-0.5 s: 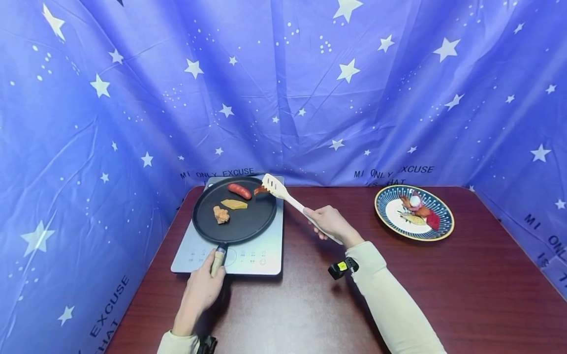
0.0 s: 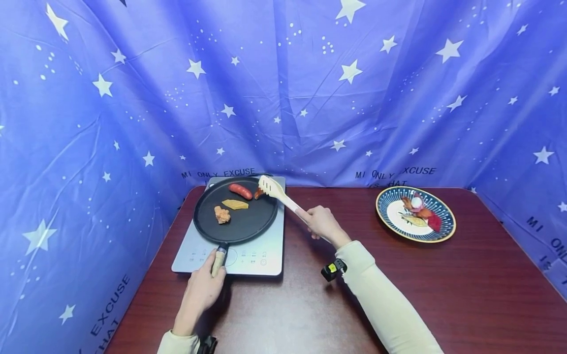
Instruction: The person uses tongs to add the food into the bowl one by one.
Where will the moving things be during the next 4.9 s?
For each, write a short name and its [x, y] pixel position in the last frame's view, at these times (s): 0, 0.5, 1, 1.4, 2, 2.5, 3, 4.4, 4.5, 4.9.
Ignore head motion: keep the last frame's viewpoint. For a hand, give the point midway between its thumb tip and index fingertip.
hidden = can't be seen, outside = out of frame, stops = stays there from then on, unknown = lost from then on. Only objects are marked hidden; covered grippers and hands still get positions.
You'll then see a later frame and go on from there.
cream kitchen tongs: [294, 207] [289, 205] [284, 205] [281, 203] [274, 203] [273, 203] [272, 201] [319, 195] [328, 196] [364, 201]
brown chicken drumstick: [260, 193] [257, 194] [254, 195] [254, 195] [248, 195] [247, 196] [246, 193] stops
right hand: [308, 218] [302, 217] [297, 214] [294, 211] [287, 212] [286, 212] [285, 210] [340, 207] [349, 208] [391, 220]

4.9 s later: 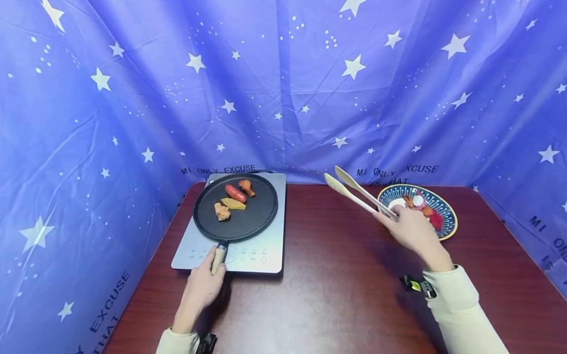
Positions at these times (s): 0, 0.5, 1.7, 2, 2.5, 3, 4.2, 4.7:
cream kitchen tongs: [366, 200] [405, 206] [439, 217] [441, 218] [435, 221] [435, 220] [431, 220] [437, 218]
white and purple toy seafood: [417, 200] [417, 200] hidden hidden hidden hidden [402, 197] [404, 191]
right hand: [393, 219] [428, 227] [465, 236] [467, 235] [462, 239] [459, 239] stops

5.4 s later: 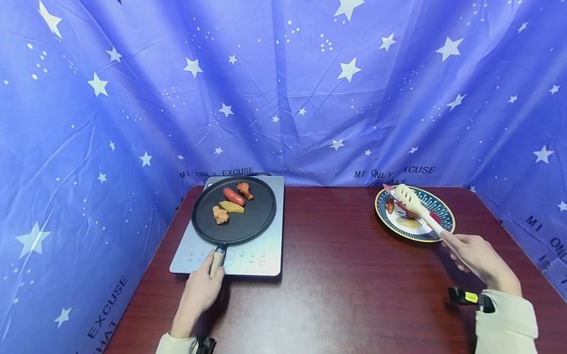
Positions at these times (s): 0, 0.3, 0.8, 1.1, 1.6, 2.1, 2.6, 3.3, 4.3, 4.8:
cream kitchen tongs: [430, 219] [425, 224] [415, 224] [400, 225] [377, 222] [351, 219] [331, 218] [302, 220] [283, 222] [275, 222]
white and purple toy seafood: [392, 191] [384, 191] [370, 189] [355, 191] [331, 192] [303, 191] [283, 194] [253, 203] [241, 209] [237, 209]
right hand: [449, 243] [442, 241] [430, 238] [416, 238] [392, 236] [367, 231] [347, 230] [320, 232] [300, 233] [292, 232]

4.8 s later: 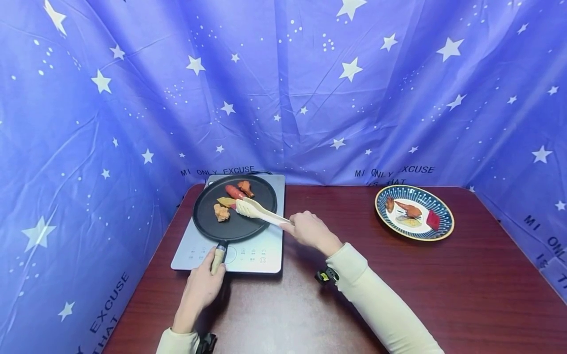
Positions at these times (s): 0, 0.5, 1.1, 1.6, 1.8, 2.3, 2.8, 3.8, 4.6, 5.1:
cream kitchen tongs: [276, 220] [269, 218] [262, 216] [259, 215] [258, 214] [257, 213] [286, 201] [389, 205] [415, 220] [412, 221]
white and purple toy seafood: [238, 206] [232, 205] stops
right hand: [293, 230] [287, 229] [281, 228] [277, 226] [277, 225] [276, 224] [310, 217] [413, 224] [437, 239] [435, 239]

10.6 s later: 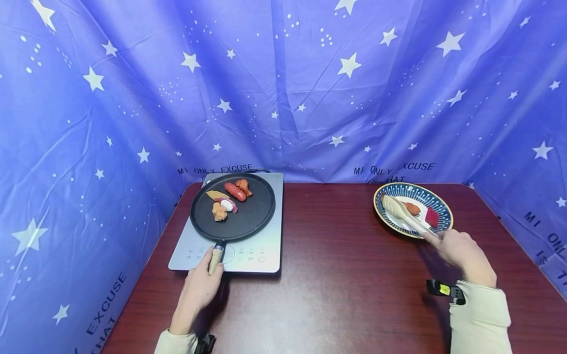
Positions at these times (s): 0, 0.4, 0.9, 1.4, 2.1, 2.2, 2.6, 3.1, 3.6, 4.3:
cream kitchen tongs: [416, 224] [421, 223] [422, 220] [421, 220] [392, 220] [386, 220] [368, 218] [348, 217] [329, 218] [307, 217]
small brown chicken wing: [390, 204] [389, 196] [388, 185] [384, 180] [349, 180] [343, 181] [324, 182] [303, 183] [283, 187] [263, 190]
right hand: [439, 244] [439, 243] [438, 237] [436, 236] [406, 234] [400, 233] [383, 231] [363, 230] [345, 230] [321, 228]

